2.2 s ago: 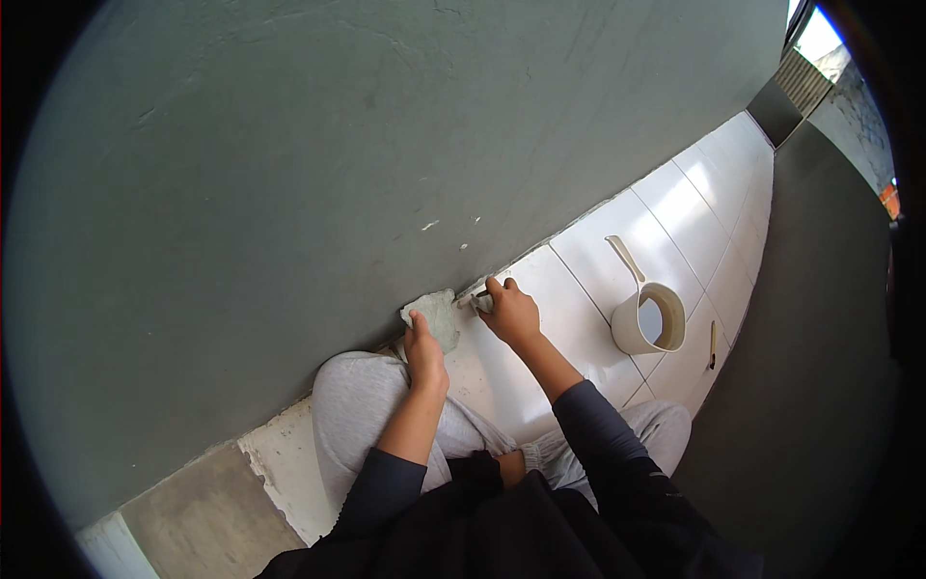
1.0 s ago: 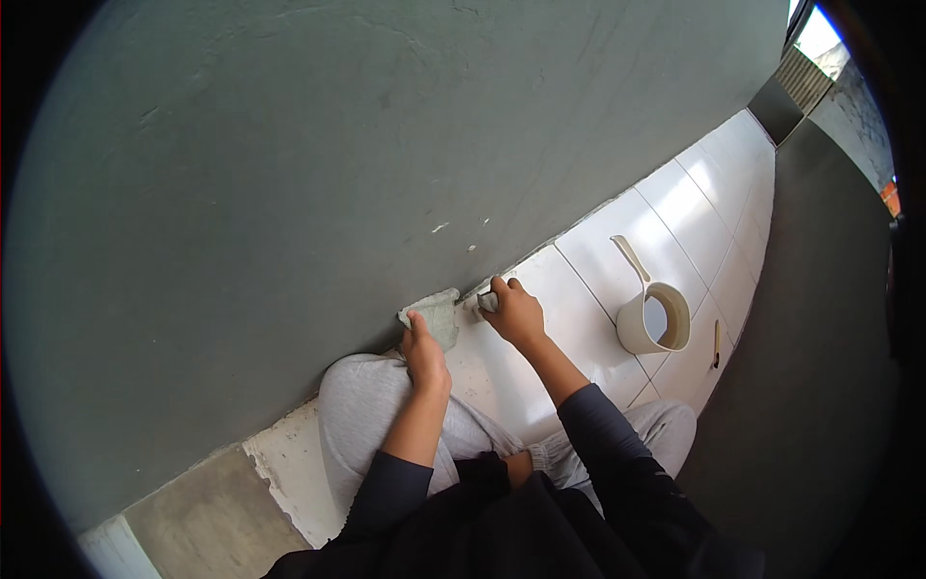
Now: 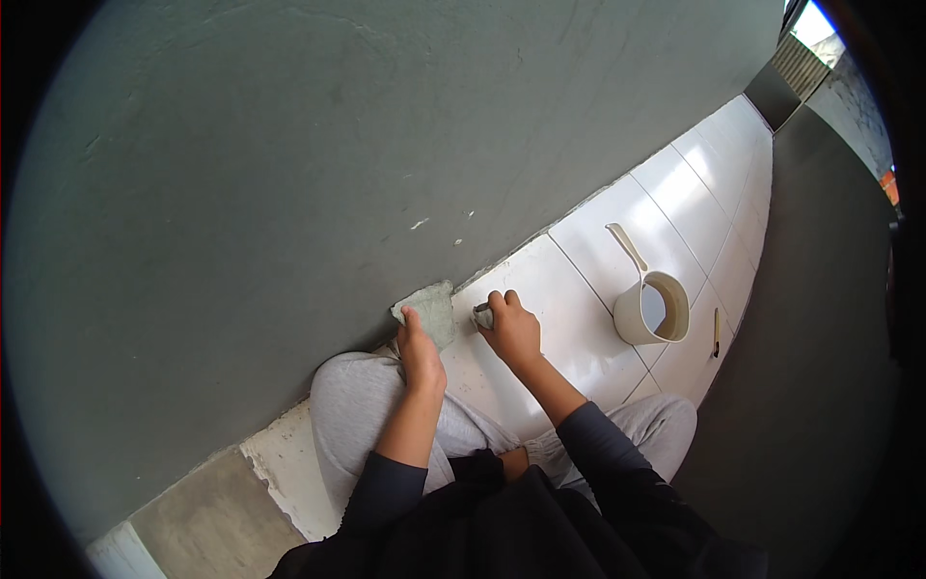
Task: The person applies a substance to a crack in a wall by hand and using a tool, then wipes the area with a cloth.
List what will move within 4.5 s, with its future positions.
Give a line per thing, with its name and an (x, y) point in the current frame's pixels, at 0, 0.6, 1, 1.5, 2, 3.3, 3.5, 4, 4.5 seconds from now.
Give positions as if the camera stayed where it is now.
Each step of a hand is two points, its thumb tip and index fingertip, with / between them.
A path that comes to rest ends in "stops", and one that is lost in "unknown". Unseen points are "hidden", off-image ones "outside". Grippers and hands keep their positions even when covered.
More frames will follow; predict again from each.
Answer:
metal scraper with cloth-wrapped grip: (482, 314) (479, 322) (474, 313) (464, 285) (463, 289) (495, 269) (499, 290) (515, 250) (522, 291)
left hand: (402, 307)/(414, 310) (399, 304)/(417, 303) (395, 301)/(408, 302) (398, 300)/(407, 298) (401, 299)/(414, 297) (423, 297)/(434, 301) stops
right hand: (484, 324)/(494, 306) (479, 333)/(490, 316) (477, 322)/(487, 301) (470, 290)/(480, 274) (463, 298)/(475, 282) (494, 277)/(507, 264) (502, 298)/(511, 280) (515, 262)/(525, 246) (517, 297)/(534, 286)

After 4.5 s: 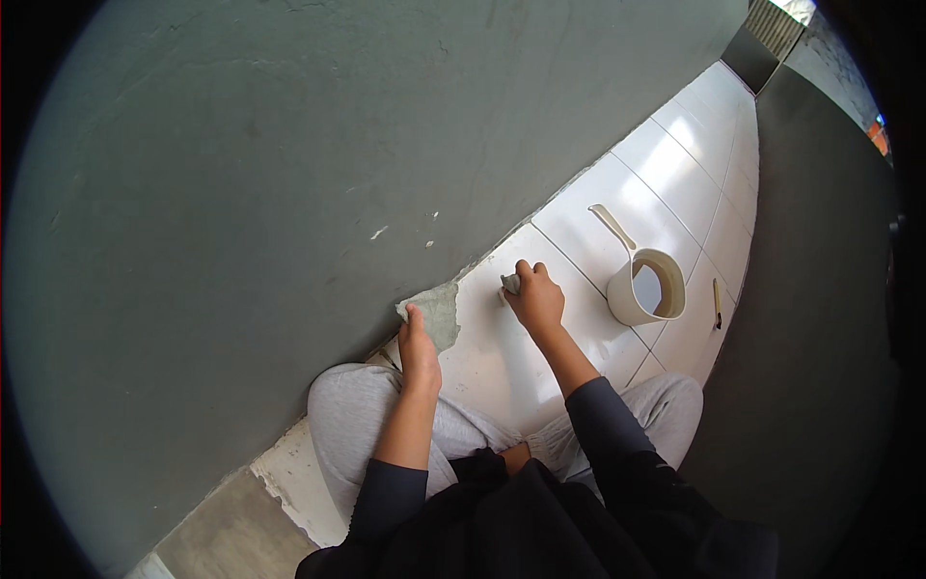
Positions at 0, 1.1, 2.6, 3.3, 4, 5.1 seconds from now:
gray-green rag: (434, 314) (507, 335) (537, 345) (517, 344) (481, 343) (450, 330)
metal scraper with cloth-wrapped grip: (511, 284) (578, 290) (561, 321) (646, 271) (651, 279) (647, 281)
left hand: (405, 304)/(420, 306) (497, 320)/(502, 308) (557, 330)/(540, 304) (505, 329)/(512, 318) (471, 330)/(475, 323) (443, 314)/(445, 308)
right hand: (506, 290)/(522, 277) (614, 289)/(596, 292) (584, 307)/(574, 308) (675, 257)/(656, 259) (655, 272)/(658, 268) (650, 272)/(655, 271)

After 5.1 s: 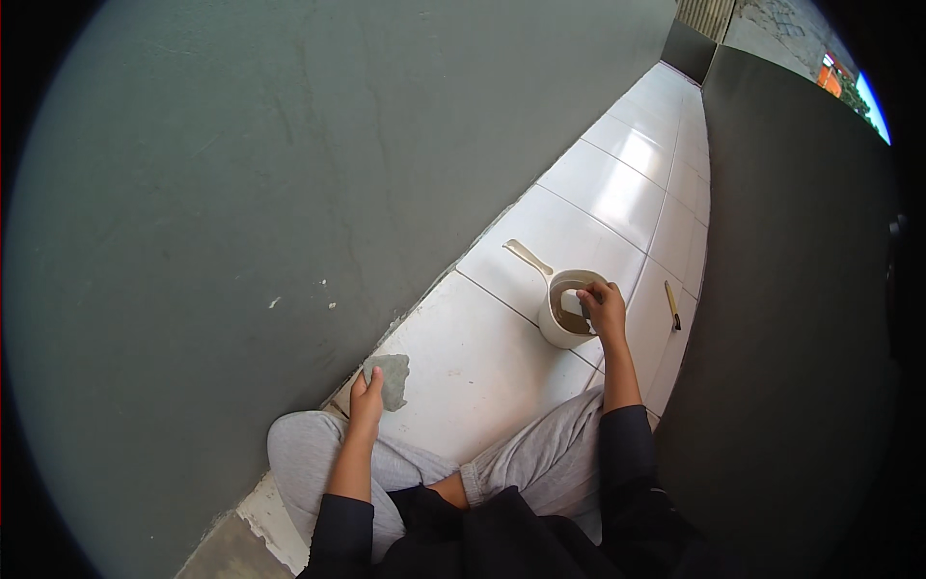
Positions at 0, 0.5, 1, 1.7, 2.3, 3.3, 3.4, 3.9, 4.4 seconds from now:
metal scraper with cloth-wrapped grip: (577, 303) (580, 301) (527, 310) (455, 304) (457, 380) (440, 299) (438, 303) (431, 304) (426, 377)
left hand: (377, 366)/(383, 360) (371, 365)/(374, 359) (371, 360)/(379, 354) (387, 366)/(400, 364) (381, 365)/(395, 362) (375, 363)/(387, 358) (369, 363)/(379, 358) (357, 365)/(365, 359) (359, 366)/(366, 360)
right hand: (578, 293)/(585, 291) (577, 308)/(582, 294) (524, 315)/(531, 301) (454, 305)/(458, 298) (465, 390)/(458, 370) (443, 304)/(444, 300) (441, 307)/(441, 299) (435, 305)/(435, 298) (432, 378)/(433, 369)

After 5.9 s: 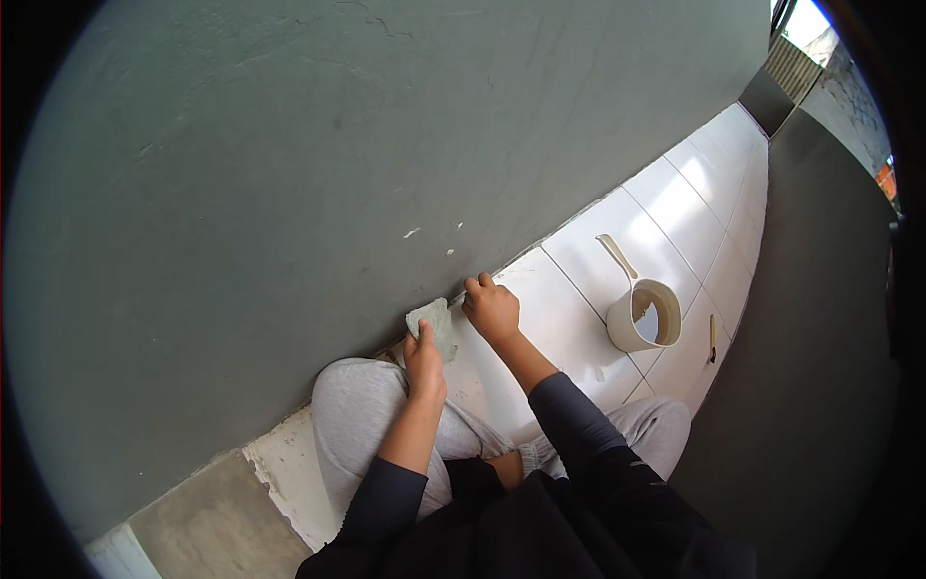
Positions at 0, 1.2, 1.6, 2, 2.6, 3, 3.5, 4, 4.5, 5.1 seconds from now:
gray-green rag: (434, 327) (462, 337) (458, 325) (447, 328) (436, 320) (439, 333) (451, 313) (488, 290) (511, 272) (520, 273)
metal scraper with cloth-wrapped grip: (466, 301) (534, 262) (486, 304) (532, 258) (592, 278) (614, 280) (641, 270) (646, 264) (647, 263) (673, 273)
left hand: (420, 318)/(428, 313) (455, 324)/(460, 323) (449, 319)/(455, 316) (435, 320)/(438, 314) (453, 331)/(432, 308) (465, 349)/(437, 322) (463, 336)/(455, 303) (492, 314)/(495, 283) (514, 292)/(517, 264) (511, 258)/(525, 259)
right hand: (473, 301)/(476, 292) (536, 260)/(543, 253) (486, 310)/(489, 295) (526, 267)/(530, 255) (593, 278)/(602, 272) (623, 274)/(626, 273) (654, 266)/(654, 266) (660, 260)/(660, 261) (663, 258)/(660, 260) (688, 271)/(684, 273)

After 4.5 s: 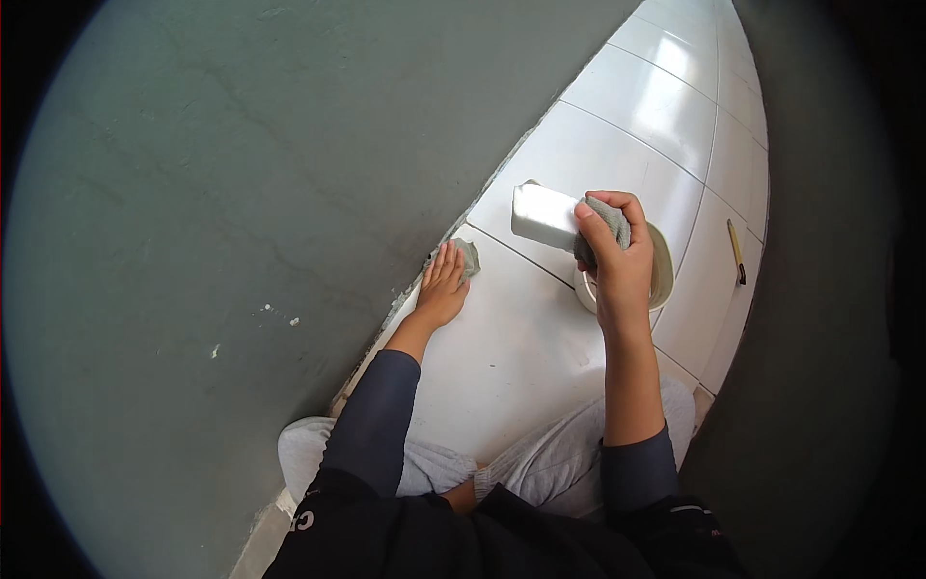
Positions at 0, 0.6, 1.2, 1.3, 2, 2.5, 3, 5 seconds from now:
gray-green rag: (456, 259) (451, 266) (590, 252) (617, 255) (624, 254) (621, 254) (623, 269) (632, 264)
metal scraper with cloth-wrapped grip: (564, 221) (625, 213) (694, 210) (690, 209) (691, 206) (687, 207) (687, 207) hidden
left hand: (466, 281)/(460, 247) (429, 256)/(454, 245) (590, 260)/(589, 234) (614, 268)/(617, 240) (617, 271)/(620, 245) (614, 271)/(627, 243) (627, 281)/(611, 262) (636, 270)/(624, 269)
right hand: (583, 207)/(590, 205) (646, 203)/(647, 204) (723, 211)/(716, 214) (719, 211)/(711, 213) stops

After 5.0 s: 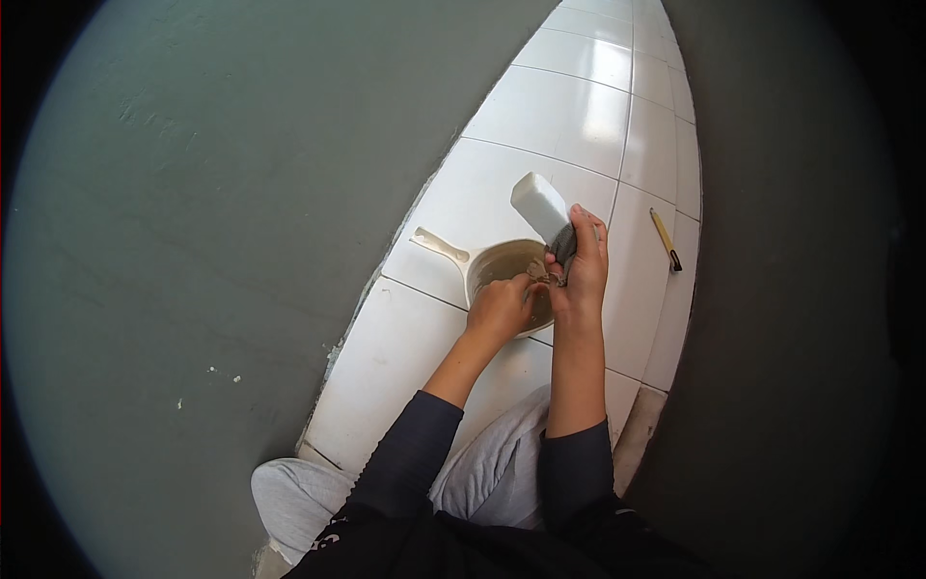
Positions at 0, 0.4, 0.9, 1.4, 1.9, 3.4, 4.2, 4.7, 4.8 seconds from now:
gray-green rag: (531, 284) (525, 292) (438, 287) (353, 364) (353, 389) (417, 397) (439, 295) (410, 269) (405, 273)
metal scraper with cloth-wrapped grip: hidden (546, 217) (519, 219) (397, 398) (398, 400) (419, 321) (465, 269) stops
left hand: (535, 289)/(525, 290) (538, 278)/(528, 291) (449, 287)/(423, 263) (348, 359)/(340, 348) (336, 383)/(341, 376) (444, 417)/(422, 386) (458, 318)/(456, 289) (425, 276)/(415, 252) (418, 279)/(407, 257)

